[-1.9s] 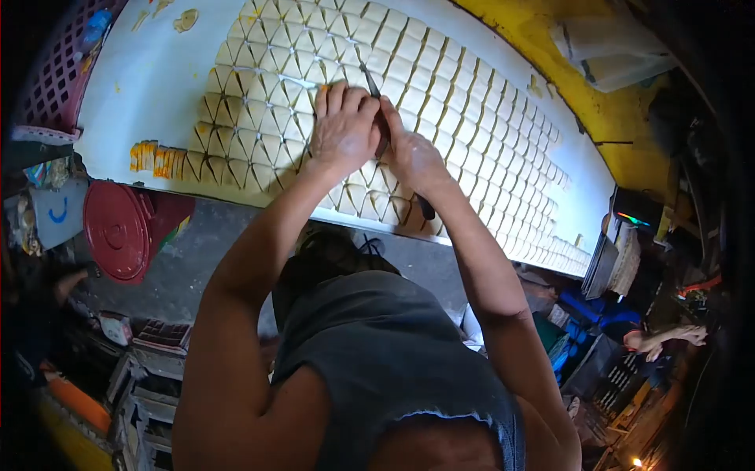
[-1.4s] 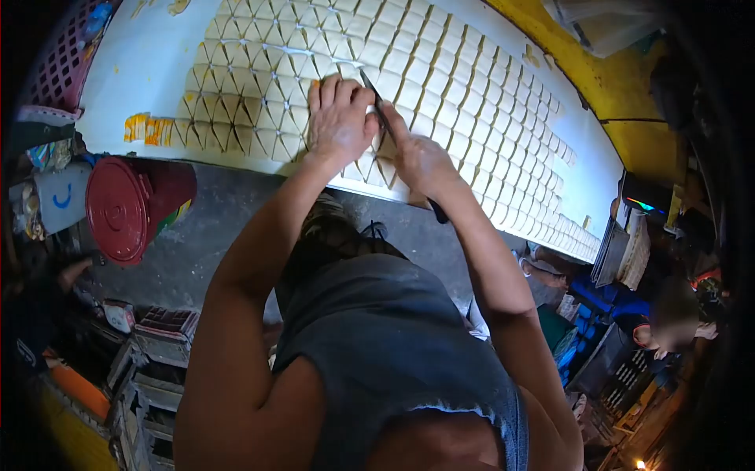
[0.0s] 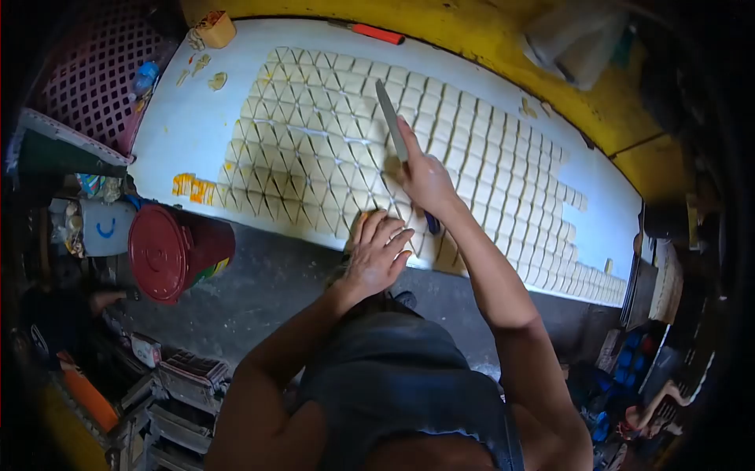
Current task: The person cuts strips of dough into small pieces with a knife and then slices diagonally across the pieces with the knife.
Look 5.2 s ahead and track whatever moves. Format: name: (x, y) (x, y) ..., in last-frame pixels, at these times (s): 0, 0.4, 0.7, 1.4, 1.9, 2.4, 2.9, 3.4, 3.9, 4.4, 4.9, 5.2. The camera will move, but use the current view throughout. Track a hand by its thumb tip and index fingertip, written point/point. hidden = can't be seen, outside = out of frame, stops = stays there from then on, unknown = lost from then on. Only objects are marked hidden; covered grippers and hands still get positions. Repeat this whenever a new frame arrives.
long knife with a dark handle: (406, 157) (368, 94) (369, 93) (384, 125) (396, 152) (406, 178) (421, 210) (437, 250) (448, 279) (501, 272) (389, 101) (387, 100)
left hand: (404, 253)/(411, 233) (319, 110)/(319, 95) (337, 60)/(336, 50) (348, 88)/(347, 72) (362, 113)/(359, 98) (381, 156)/(380, 139) (400, 193)/(401, 176) (414, 226)/(413, 208) (427, 253)/(427, 237) (422, 214)/(419, 181) (418, 208)/(411, 175) (347, 71)/(346, 60)
right hand: (402, 170)/(403, 118) (362, 100)/(358, 63) (361, 92)/(354, 62) (379, 124)/(369, 90) (396, 156)/(383, 118) (402, 182)/(394, 143) (420, 215)/(410, 174) (434, 261)/(430, 218) (464, 312)/(453, 272) (496, 282)/(512, 234) (382, 109)/(381, 70) (383, 103)/(378, 71)

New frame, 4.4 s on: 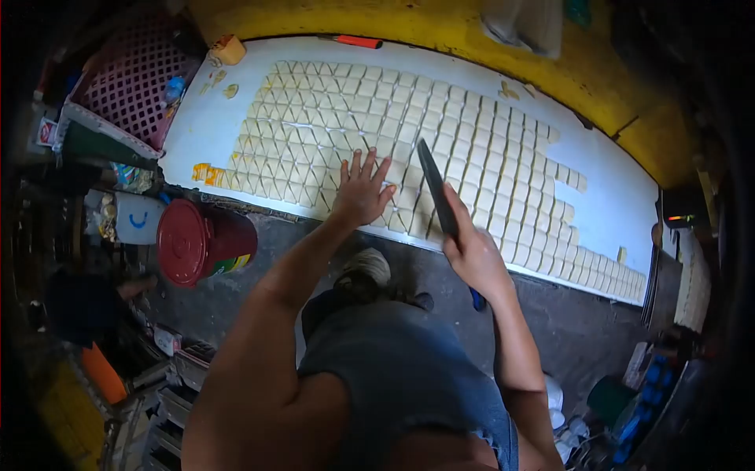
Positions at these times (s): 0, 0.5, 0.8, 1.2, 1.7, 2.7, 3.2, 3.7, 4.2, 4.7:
long knife with a dark handle: (451, 226) (361, 94) (360, 94) (360, 88) (374, 114) (391, 151) (402, 181) (422, 224) (440, 260) (401, 133)
left hand: (393, 188)/(387, 158) (384, 180)/(378, 153) (326, 74)/(324, 65) (337, 72)/(335, 63) (345, 89)/(343, 79) (368, 135)/(366, 121) (388, 176)/(387, 159) (402, 203)/(400, 189) (415, 231)/(413, 217) (406, 216)/(409, 196)
right hand: (450, 239)/(453, 184) (356, 102)/(354, 70) (356, 96)/(353, 71) (355, 85)/(351, 68) (364, 114)/(360, 89) (391, 161)/(383, 130) (397, 188)/(394, 154) (422, 232)/(413, 191) (455, 296)/(443, 251) (399, 143)/(397, 102)

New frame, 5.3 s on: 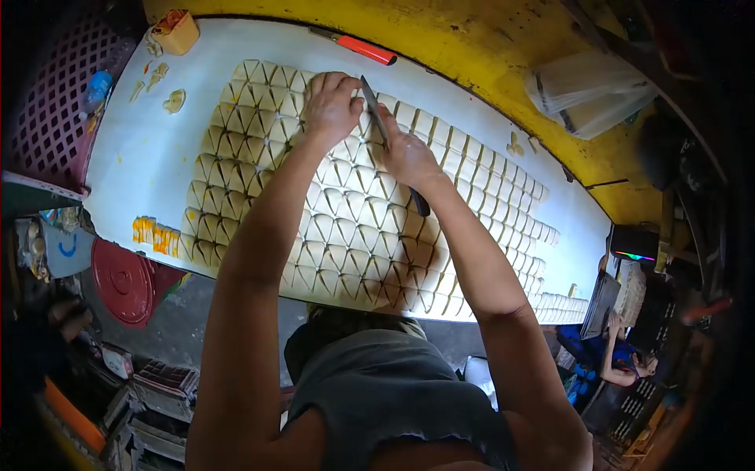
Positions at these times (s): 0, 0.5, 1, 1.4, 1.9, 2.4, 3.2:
long knife with a dark handle: (394, 146) (400, 154) (405, 177) (415, 209) (425, 240) (435, 276) (444, 314)
left hand: (356, 96)/(357, 80) (365, 106)/(362, 91) (381, 150)/(382, 133) (392, 180)/(392, 160) (407, 226)/(410, 208) (418, 261)/(421, 247) (439, 310)/(440, 301)
right hand: (387, 148)/(384, 105) (394, 149)/(385, 113) (402, 178)/(394, 138) (411, 213)/(406, 172) (419, 246)/(418, 204) (432, 282)/(430, 243) (448, 329)/(446, 295)

